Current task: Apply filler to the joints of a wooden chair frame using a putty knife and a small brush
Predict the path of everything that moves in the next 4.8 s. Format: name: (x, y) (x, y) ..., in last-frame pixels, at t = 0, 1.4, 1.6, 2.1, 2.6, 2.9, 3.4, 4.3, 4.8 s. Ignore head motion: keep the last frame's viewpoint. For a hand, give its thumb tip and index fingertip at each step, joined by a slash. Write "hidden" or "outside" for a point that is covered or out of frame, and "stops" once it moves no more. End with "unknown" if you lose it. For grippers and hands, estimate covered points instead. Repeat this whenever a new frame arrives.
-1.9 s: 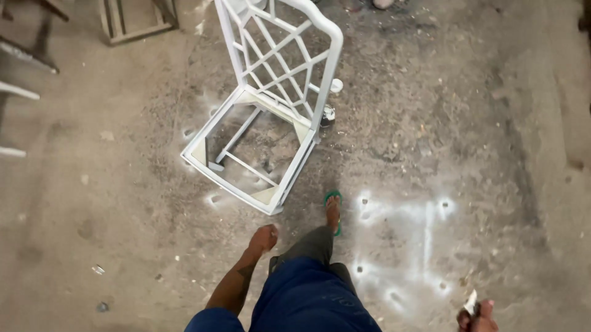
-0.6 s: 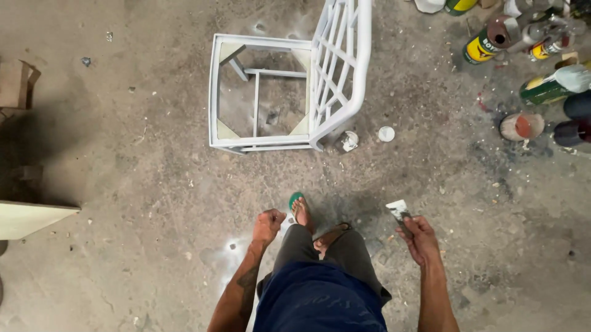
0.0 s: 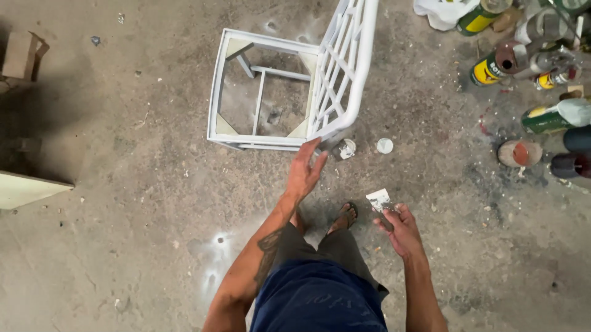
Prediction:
white wooden chair frame: (314, 92) (310, 88) (311, 73) (315, 61) (324, 66) (302, 111) stops
small putty knife: (381, 204) (407, 206) (413, 195) (419, 187) (432, 187) (418, 201) (347, 230) (332, 181) (327, 173)
left hand: (325, 154)/(322, 139) (353, 38)/(338, 57) (357, 10)/(349, 21) outside (343, 62)/(333, 60) (275, 141)/(278, 148) (262, 227)/(263, 228) (287, 182)/(288, 183) (273, 167)/(274, 161)
right hand: (385, 211)/(393, 208) (411, 211)/(413, 210) (417, 200)/(421, 200) (422, 192)/(429, 195) (435, 191)/(441, 191) (418, 206)/(425, 204) (345, 239)/(351, 233) (329, 185)/(334, 181) (325, 178)/(329, 172)

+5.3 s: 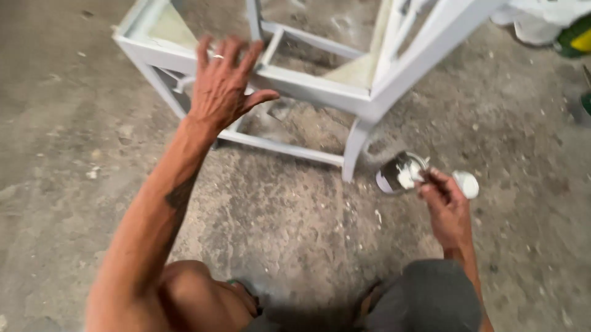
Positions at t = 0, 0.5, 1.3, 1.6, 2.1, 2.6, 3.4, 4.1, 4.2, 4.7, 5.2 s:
small putty knife: (426, 172) (444, 206) (411, 204) (418, 202) (422, 200) (414, 199) (391, 163) (364, 141) (361, 139) (358, 127) (352, 143)
wide metal scraper with white filler: (405, 172) (404, 170) (383, 188) (386, 190) (390, 184) (396, 179) (242, 22) (234, 12) (214, 9) (201, 4) (204, 4)
left hand: (282, 95)/(260, 40) (398, 170)/(380, 179) (375, 178)/(375, 177) (376, 179)/(369, 174) (389, 172)/(387, 166) (390, 176)/(385, 166) (207, 9)/(216, 25) outside outside outside outside
right hand: (426, 188)/(431, 170) (442, 215)/(444, 209) (411, 218)/(410, 203) (415, 218)/(412, 206) (417, 214)/(416, 200) (411, 218)/(411, 200) (391, 181)/(383, 154) (347, 148)/(371, 138) (344, 143)/(368, 134) (340, 130)/(361, 120) (337, 150)/(361, 135)

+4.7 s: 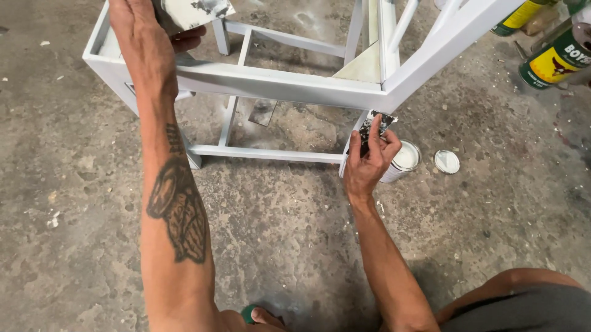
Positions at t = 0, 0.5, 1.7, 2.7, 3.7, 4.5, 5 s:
small putty knife: (377, 126) (371, 143) (361, 131) (386, 125) (357, 50) (440, 66) (392, 143)
wide metal scraper with white filler: (191, 12) (196, 11) (206, 16) hidden (271, 3) outside (194, 5)
left hand: outside outside (147, 8)/(160, 6) (225, 57)/(219, 44) outside outside outside/(145, 11)
right hand: (357, 132)/(379, 119) (355, 153)/(380, 134) (363, 154)/(361, 129) (395, 147)/(383, 120) (359, 41)/(361, 51) (449, 97)/(446, 52) (389, 162)/(394, 138)

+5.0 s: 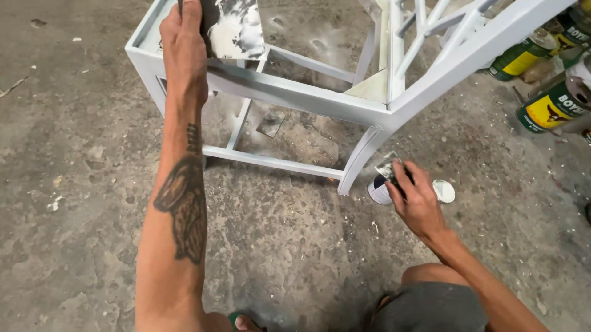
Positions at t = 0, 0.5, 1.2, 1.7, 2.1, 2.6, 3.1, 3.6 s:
small putty knife: (392, 168) (376, 154) (371, 155) (373, 149) (368, 145) (381, 163) (402, 164) hidden
wide metal scraper with white filler: (231, 28) (252, 41) (253, 43) (254, 42) (252, 41) (256, 39) (276, 51) (232, 19)
left hand: outside/(189, 28) (210, 3)/(206, 36) (211, 5)/(200, 38) (210, 4)/(206, 40) (209, 1)/(206, 38) (215, 2)/(227, 23) (245, 12)/(260, 33) outside/(196, 8)
right hand: (388, 185)/(394, 163) (372, 169)/(382, 147) (367, 170)/(376, 149) (367, 165)/(378, 143) (357, 161)/(368, 140) (379, 180)/(385, 157) (403, 181)/(406, 158) (543, 95)/(529, 90)

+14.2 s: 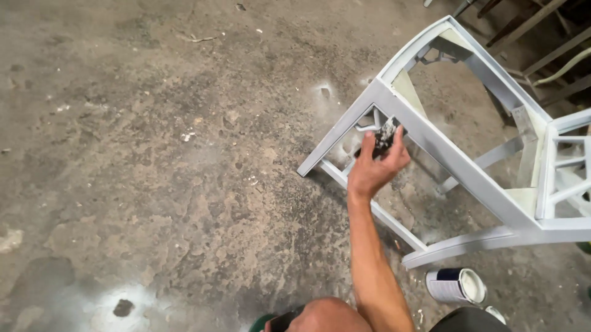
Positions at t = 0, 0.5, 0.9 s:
small putty knife: (385, 136) (391, 120) (395, 137)
right hand: (367, 135)/(400, 129) (374, 118)/(403, 116) (381, 138)/(397, 132)

